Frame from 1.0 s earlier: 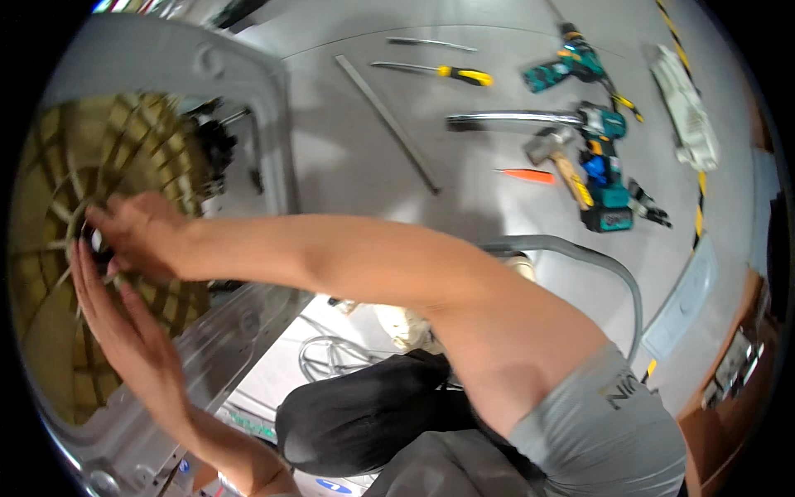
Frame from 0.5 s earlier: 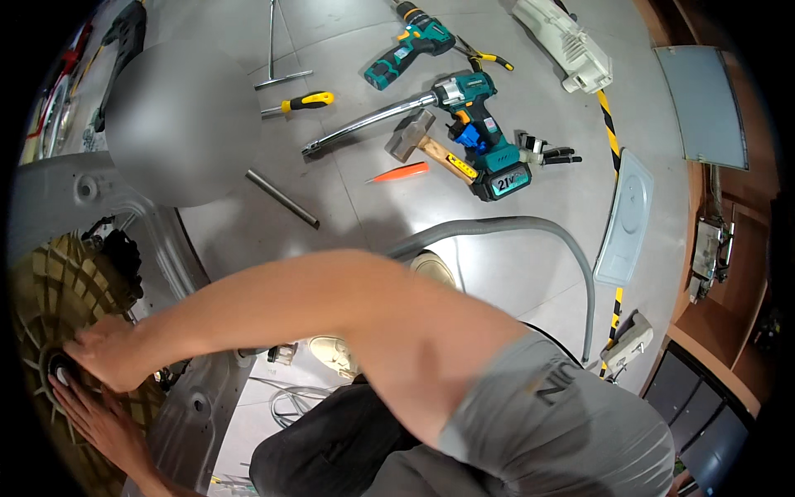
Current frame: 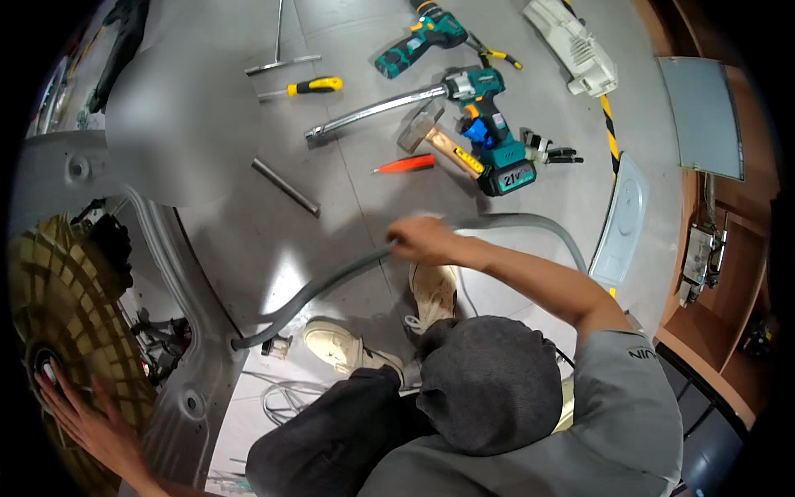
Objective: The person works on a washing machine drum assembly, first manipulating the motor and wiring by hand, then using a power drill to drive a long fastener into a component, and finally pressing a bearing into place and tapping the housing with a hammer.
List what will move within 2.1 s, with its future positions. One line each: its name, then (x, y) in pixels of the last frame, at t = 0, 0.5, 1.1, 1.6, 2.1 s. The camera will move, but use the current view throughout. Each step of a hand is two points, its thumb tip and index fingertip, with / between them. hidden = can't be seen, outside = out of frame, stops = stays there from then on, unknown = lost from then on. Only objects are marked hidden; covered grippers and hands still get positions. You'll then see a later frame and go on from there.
steel hammer with wooden handle: (435, 135) (437, 131) (114, 306) (70, 347) (69, 342)
left hand: (81, 379)/(48, 360) (92, 388)/(53, 371) (97, 422)/(53, 386) (105, 432)/(56, 386) (106, 438)/(56, 389)
right hand: (395, 244)/(389, 230) (460, 151)/(460, 131) (149, 335)/(147, 316) (97, 366)/(87, 335) (92, 358)/(80, 330)

